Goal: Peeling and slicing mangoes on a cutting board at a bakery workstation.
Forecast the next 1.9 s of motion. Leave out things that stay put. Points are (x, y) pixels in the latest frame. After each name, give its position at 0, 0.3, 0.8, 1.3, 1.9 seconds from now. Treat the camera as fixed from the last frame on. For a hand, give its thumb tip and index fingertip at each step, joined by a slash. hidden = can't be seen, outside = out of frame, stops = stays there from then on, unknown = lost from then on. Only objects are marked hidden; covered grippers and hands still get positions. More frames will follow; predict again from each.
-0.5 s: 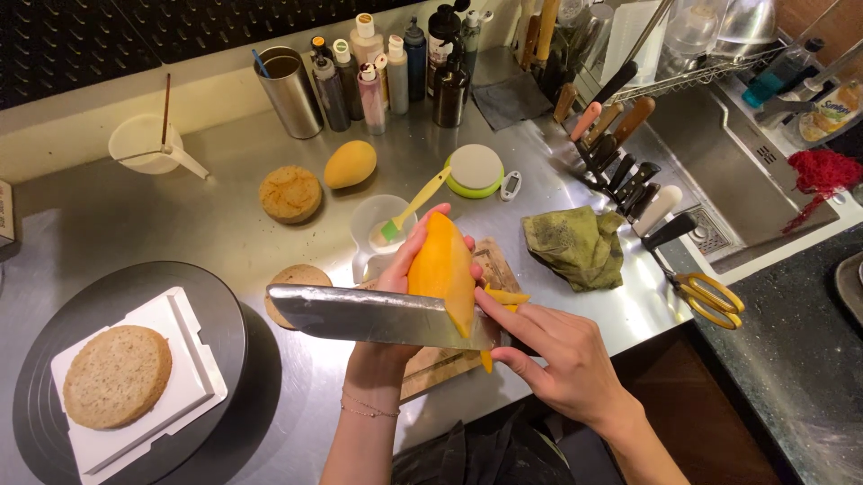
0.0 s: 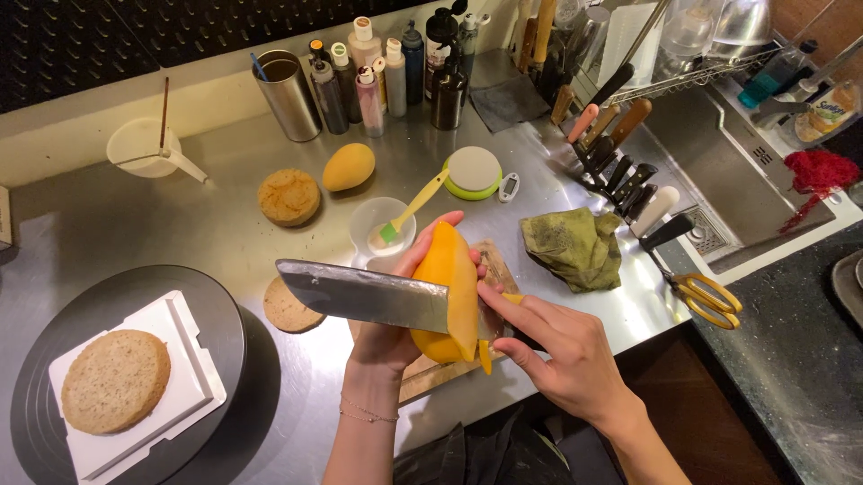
partly peeled mango: (442, 287) (441, 295) (452, 300) (450, 323) (439, 350)
large wide-bladed kitchen knife: (398, 302) (397, 299) (404, 292) (399, 292) (421, 285)
left hand: (427, 240)/(461, 213) (432, 244)/(467, 218) (431, 264)/(452, 237) (446, 282)/(466, 246) (445, 325)/(456, 284)
right hand: (491, 346)/(483, 289) (491, 343)/(480, 281) (492, 342)/(486, 288) (500, 345)/(496, 285) (515, 343)/(506, 311)

